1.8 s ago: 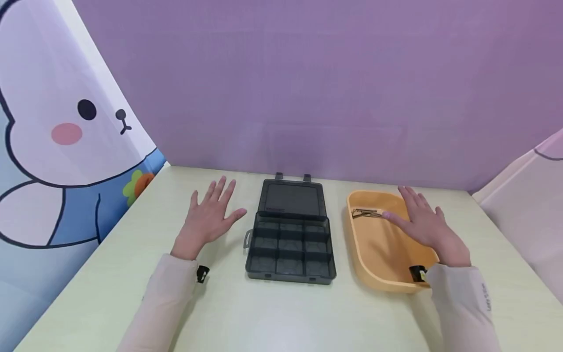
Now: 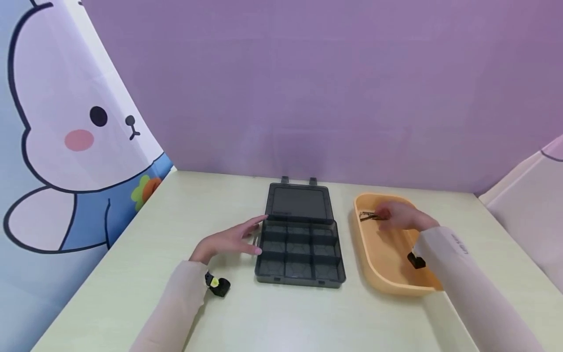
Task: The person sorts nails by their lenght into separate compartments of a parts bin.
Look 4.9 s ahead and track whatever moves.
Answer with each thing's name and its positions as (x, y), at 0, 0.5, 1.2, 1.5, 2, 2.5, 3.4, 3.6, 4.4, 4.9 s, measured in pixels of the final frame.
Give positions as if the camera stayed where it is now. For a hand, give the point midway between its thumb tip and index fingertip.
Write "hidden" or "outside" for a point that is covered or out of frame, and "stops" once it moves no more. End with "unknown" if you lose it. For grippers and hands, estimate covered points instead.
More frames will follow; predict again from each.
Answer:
long silver nail: hidden hidden hidden hidden (382, 225) (389, 220) (386, 225) (382, 225) (359, 220) (339, 223)
right hand: (376, 223) (379, 225) (381, 226) (382, 228) (382, 227) (391, 225) (380, 225) (377, 225) (357, 220) (337, 223)

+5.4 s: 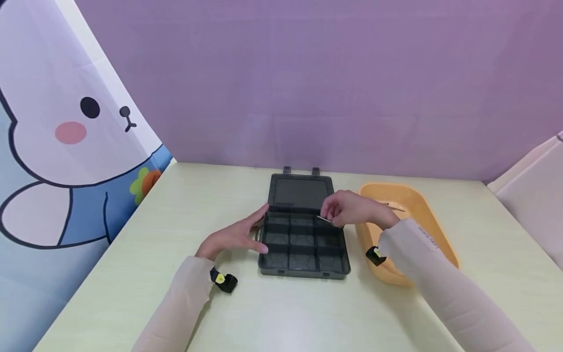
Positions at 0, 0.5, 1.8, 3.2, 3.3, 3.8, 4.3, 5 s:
long silver nail: (326, 220) (319, 227) (325, 237) (329, 243) stops
right hand: (327, 221) (317, 229) (325, 238) (365, 210) (369, 208) (383, 206) (391, 207) (389, 213)

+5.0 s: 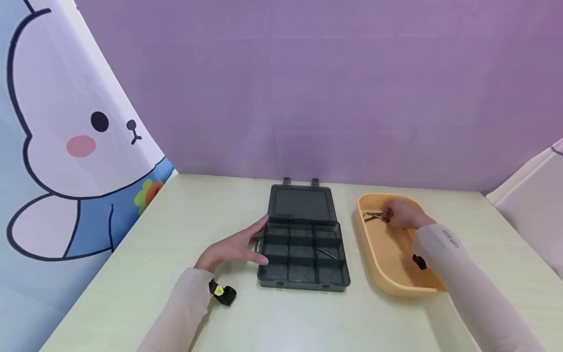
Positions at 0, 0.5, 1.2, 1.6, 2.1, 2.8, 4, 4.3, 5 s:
long silver nail: hidden (390, 223) (399, 220) (401, 220) (398, 220) (378, 222) (338, 242) (332, 245) (333, 246)
right hand: (388, 222) (389, 225) (394, 220) (395, 219) (390, 219) (377, 224) (337, 242) (331, 245) (330, 246)

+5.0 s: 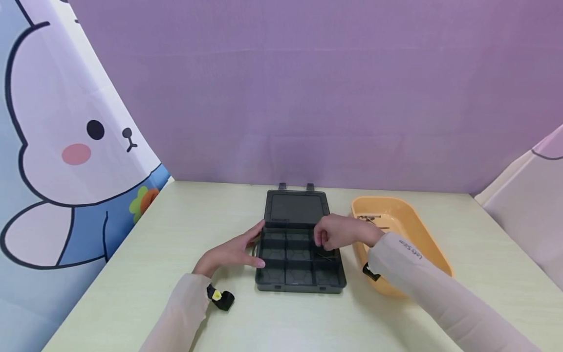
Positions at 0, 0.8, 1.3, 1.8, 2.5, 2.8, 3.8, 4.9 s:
right hand: (322, 248) (332, 240) (344, 235) (359, 232) (374, 226) (378, 223) (369, 219) (374, 230)

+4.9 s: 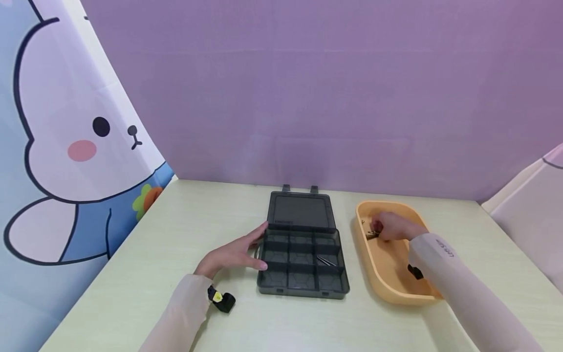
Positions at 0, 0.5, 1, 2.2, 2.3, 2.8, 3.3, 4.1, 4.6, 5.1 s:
long silver nail: hidden (382, 231) (382, 232) (388, 229) (388, 230) (382, 225) (377, 224) (369, 224) (360, 227) (348, 234)
right hand: (378, 235) (381, 236) (380, 237) (388, 231) (387, 231) (382, 228) (379, 226) (369, 227) (361, 229) (346, 236)

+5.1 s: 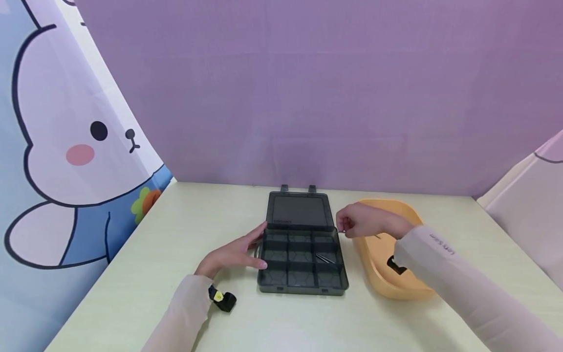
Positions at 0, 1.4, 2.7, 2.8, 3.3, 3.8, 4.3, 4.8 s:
long silver nail: (347, 232) (326, 253) stops
right hand: (345, 234) (324, 250) (339, 241) (342, 240) (360, 238) (370, 238) (372, 236) (367, 229)

